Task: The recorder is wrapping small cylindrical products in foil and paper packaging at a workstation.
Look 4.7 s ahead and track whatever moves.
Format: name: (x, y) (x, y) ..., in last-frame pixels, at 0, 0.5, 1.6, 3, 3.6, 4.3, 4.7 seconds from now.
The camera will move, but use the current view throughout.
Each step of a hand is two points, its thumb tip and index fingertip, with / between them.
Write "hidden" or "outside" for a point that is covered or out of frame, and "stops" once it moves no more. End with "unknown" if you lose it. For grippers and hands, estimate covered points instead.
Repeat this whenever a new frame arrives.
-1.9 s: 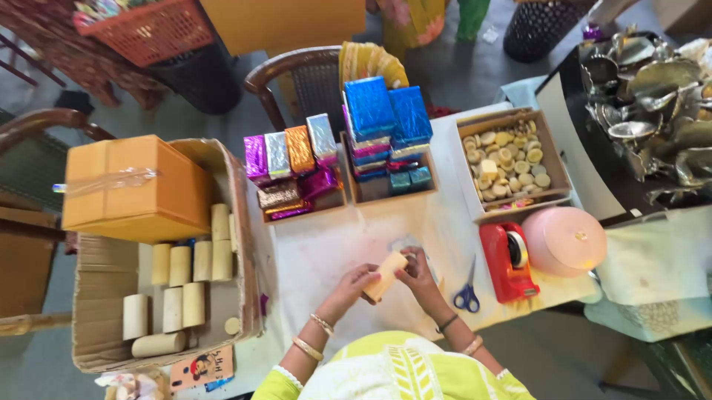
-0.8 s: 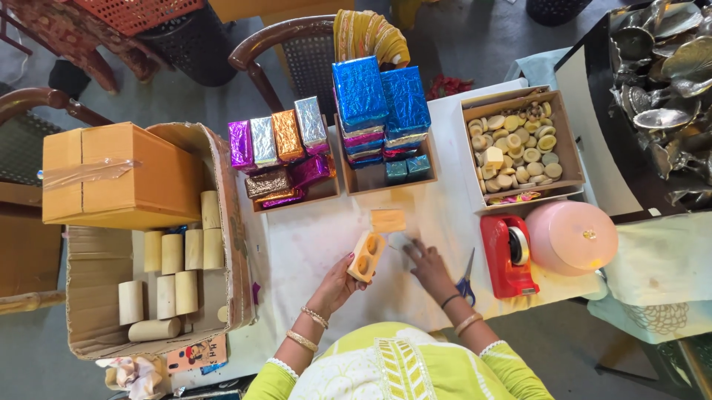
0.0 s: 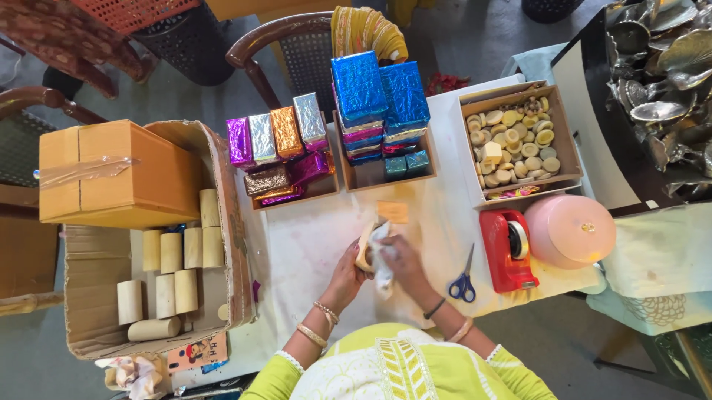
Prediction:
wooden case base with two round holes: (365, 250) (380, 260) (365, 262) stops
white wiping cloth: (382, 256) (405, 226) (446, 255) stops
left hand: (354, 247)/(368, 239) (362, 252)/(379, 246) (347, 261)/(347, 259) (248, 275)/(259, 283) (259, 294)/(256, 289) (260, 282)/(256, 286) (260, 285)/(257, 286)
right hand: (386, 250)/(383, 243) (413, 236)/(415, 227) (418, 277)/(418, 268) (421, 276)/(425, 269) stops

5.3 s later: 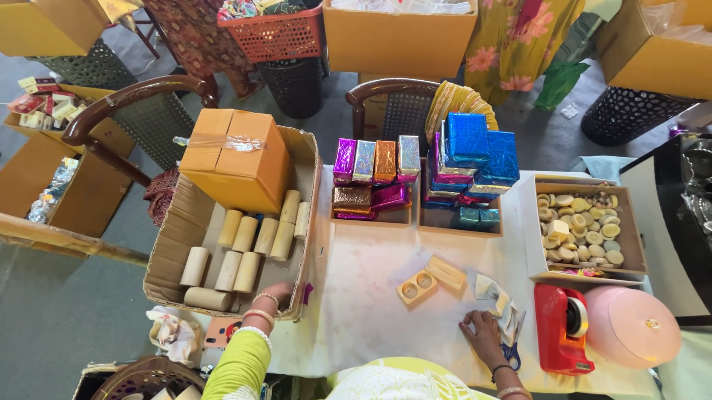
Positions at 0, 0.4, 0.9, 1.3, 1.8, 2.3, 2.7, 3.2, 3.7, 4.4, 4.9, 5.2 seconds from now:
small round wooden insert: hidden hidden hidden hidden (339, 251) (458, 294) (446, 283) (430, 305) (383, 319) (390, 320) (410, 301) (410, 303)
small round wooden insert: hidden hidden hidden hidden hidden hidden hidden (435, 312) (419, 299) (420, 294) stops
left hand: (302, 286)/(300, 297) (294, 294)/(293, 291) (292, 269)/(292, 283) (292, 272)/(295, 285) (340, 254)/(344, 249) (458, 302)/(457, 286) (445, 281)/(442, 273) (436, 305)/(430, 299) (383, 318)/(378, 312) (388, 323)/(383, 319) (406, 311)/(408, 306) (403, 313)/(408, 309)
right hand: (459, 324)/(465, 321) (460, 325)/(466, 322) (463, 331)/(467, 323) (466, 333)/(469, 322) (463, 324)/(460, 322) (467, 292)/(449, 292) (573, 257)/(579, 246) (441, 317)/(442, 307) (422, 303)/(424, 296) (424, 290)/(426, 290) (431, 297)/(427, 288) (430, 300)/(425, 291)

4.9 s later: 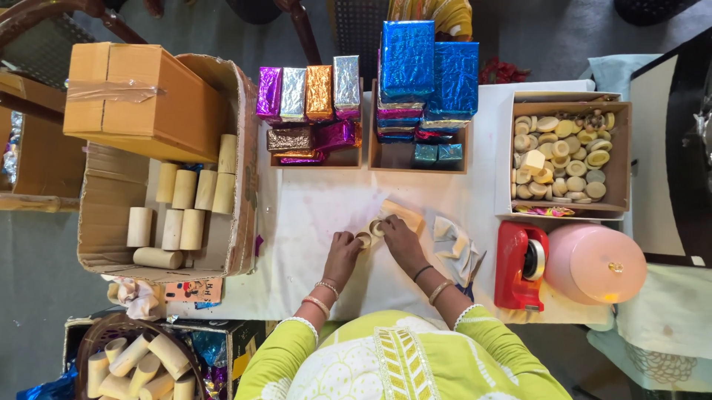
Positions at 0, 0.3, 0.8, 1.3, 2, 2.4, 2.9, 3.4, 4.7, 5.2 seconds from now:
wooden case base with two round holes: (369, 234) (371, 235) (373, 231) (368, 232) (364, 233) (371, 229) (380, 227) (388, 224) (371, 231) (369, 230)
small round wooden insert: (363, 240) (364, 241) (341, 247) (356, 244) (356, 234) (364, 230) (543, 167) hidden hidden hidden
small round wooden insert: hidden hidden hidden hidden hidden hidden hidden (550, 173) (365, 237) (365, 234)
left hand: (360, 249)/(362, 244) (358, 251)/(362, 247) (330, 241)/(331, 229) (355, 251)/(360, 242) (355, 250)/(359, 242) (351, 250)/(359, 239) (363, 241)/(370, 232) (488, 210)/(504, 208) (370, 249)/(360, 227) (369, 248)/(358, 227)
right hand: (385, 235)/(380, 226) (383, 239)/(378, 230) (364, 252)/(366, 237) (366, 243)/(367, 234) (363, 237)/(361, 232) (370, 235)/(374, 226) (538, 164)/(540, 165) (550, 168)/(560, 165) (417, 249)/(423, 238) (405, 227)/(413, 204)

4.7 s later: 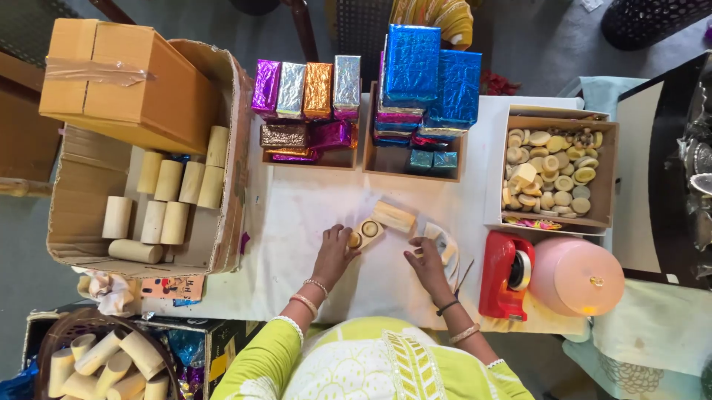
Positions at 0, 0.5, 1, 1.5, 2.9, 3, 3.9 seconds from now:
wooden case base with two round holes: (363, 234) (360, 233) (359, 236) (363, 223) (364, 214) stops
wooden case lid: (394, 217) (389, 216) (360, 226) (361, 215) (365, 206) stops
left hand: (359, 252)/(350, 229) (357, 250)/(347, 229) (360, 251)/(345, 221) (348, 229)/(346, 204) (231, 341)/(219, 342) (228, 336)/(214, 341) (202, 334)/(197, 342)
right hand: (405, 254)/(411, 243) (395, 232)/(403, 208) (361, 262)/(363, 246) (406, 275)/(409, 267) (416, 260)/(423, 254) (413, 261)/(419, 256) (402, 271)/(407, 264)

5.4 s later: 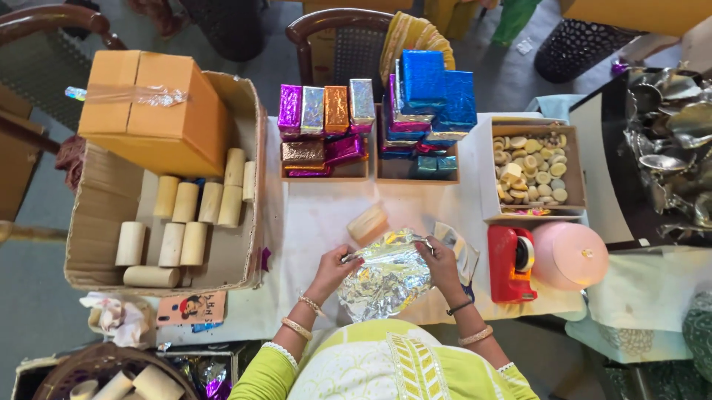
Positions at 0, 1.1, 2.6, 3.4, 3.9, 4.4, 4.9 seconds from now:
wooden case base with two round holes: (369, 229) (369, 229) (375, 238) (378, 232) (375, 248) (373, 247) (378, 243)
wooden case lid: (367, 222) (367, 222) (374, 234) (378, 228) (375, 245) (372, 244) (377, 241)
blue and silver foil sheet: (384, 274) (369, 271) (349, 251) (374, 244) (374, 242) (371, 242) (372, 250)
left hand: (363, 262)/(357, 260) (323, 249)/(323, 249) (343, 262)/(326, 238) (367, 250)/(359, 220) (351, 247)/(356, 220) (356, 228)/(344, 209) (351, 233)/(352, 229)
right hand: (417, 246)/(417, 248) (414, 253)/(415, 246) (375, 248)/(377, 224) (382, 241)/(389, 222) (384, 259)/(385, 229) (382, 257)/(381, 232) (377, 251)/(392, 221)

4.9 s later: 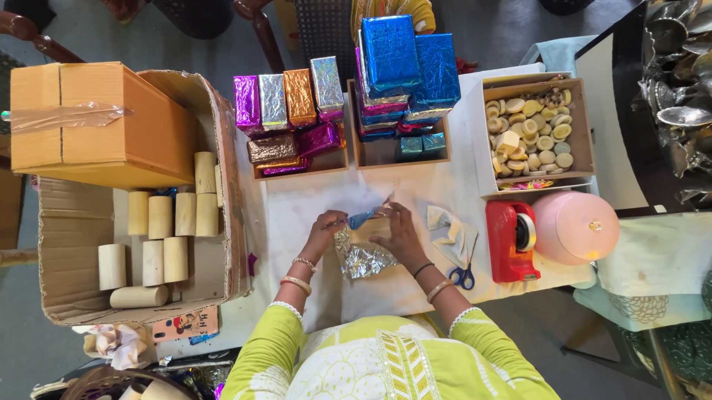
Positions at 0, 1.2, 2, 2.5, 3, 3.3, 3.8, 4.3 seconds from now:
left hand: (343, 222)/(344, 217) (357, 250)/(362, 245) (356, 251)/(361, 246) (347, 222)/(336, 216) (345, 220)/(342, 212) (366, 239)/(365, 230) (361, 238)/(362, 230) (360, 239)/(361, 230)
right hand: (370, 242)/(382, 209) (387, 249)/(385, 244) (374, 241)/(375, 226) (380, 243)/(372, 226) (380, 243)/(372, 226) (380, 241)/(373, 223) (389, 237)/(388, 223) (390, 275)/(378, 256)

